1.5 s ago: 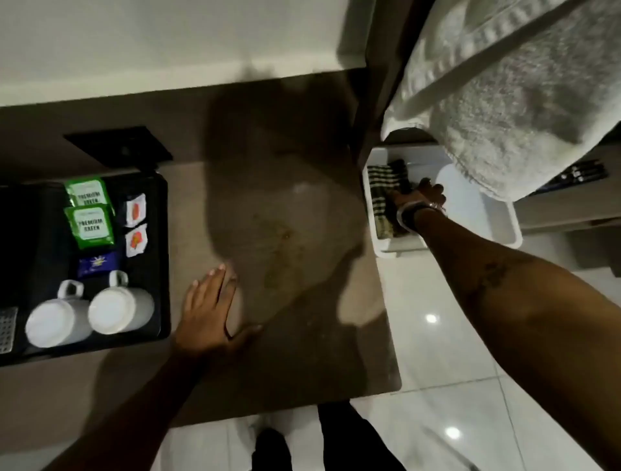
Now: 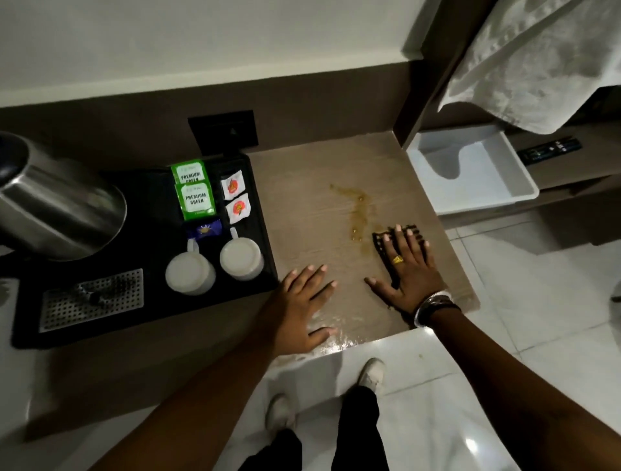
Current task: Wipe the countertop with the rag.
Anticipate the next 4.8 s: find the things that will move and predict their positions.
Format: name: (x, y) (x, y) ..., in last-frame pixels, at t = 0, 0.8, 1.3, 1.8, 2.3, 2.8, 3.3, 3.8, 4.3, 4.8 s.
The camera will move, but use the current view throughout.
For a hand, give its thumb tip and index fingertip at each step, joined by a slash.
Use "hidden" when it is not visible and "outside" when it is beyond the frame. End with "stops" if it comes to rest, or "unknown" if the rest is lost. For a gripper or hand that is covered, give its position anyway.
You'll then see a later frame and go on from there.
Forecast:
dark checkered rag: (399, 251) (324, 174) (392, 176) (419, 228) (377, 263) (365, 292) (362, 186) (390, 176) (332, 236) (359, 204)
right hand: (369, 276)/(385, 235) (297, 199)/(303, 171) (373, 182)/(379, 167) (401, 241)/(403, 218) (362, 282)/(361, 253) (340, 316)/(344, 286) (337, 195)/(346, 175) (373, 182)/(380, 166) (333, 253)/(315, 242) (344, 215)/(344, 196)

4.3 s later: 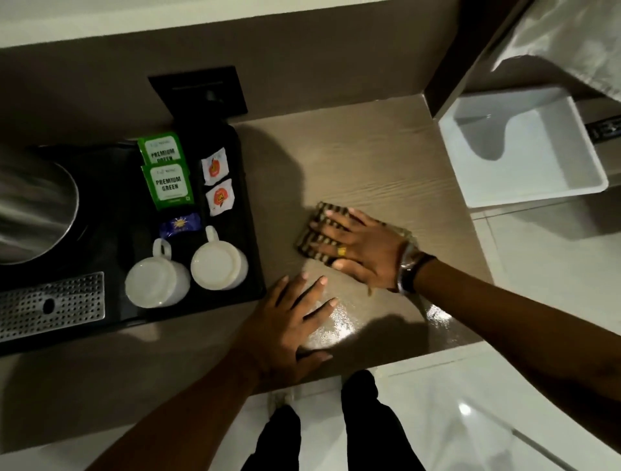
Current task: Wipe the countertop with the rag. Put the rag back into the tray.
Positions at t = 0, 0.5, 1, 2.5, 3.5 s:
dark checkered rag: (335, 236) (371, 196) (451, 227) (398, 300) (465, 151)
left hand: (328, 350)/(331, 299) (329, 353)/(331, 300) (328, 354)/(330, 301) (328, 353)/(331, 302) (354, 234)/(324, 203)
right hand: (334, 259)/(314, 241) (350, 212)/(354, 184) (420, 233)/(439, 208) (375, 329)/(386, 281) (477, 137)/(471, 138)

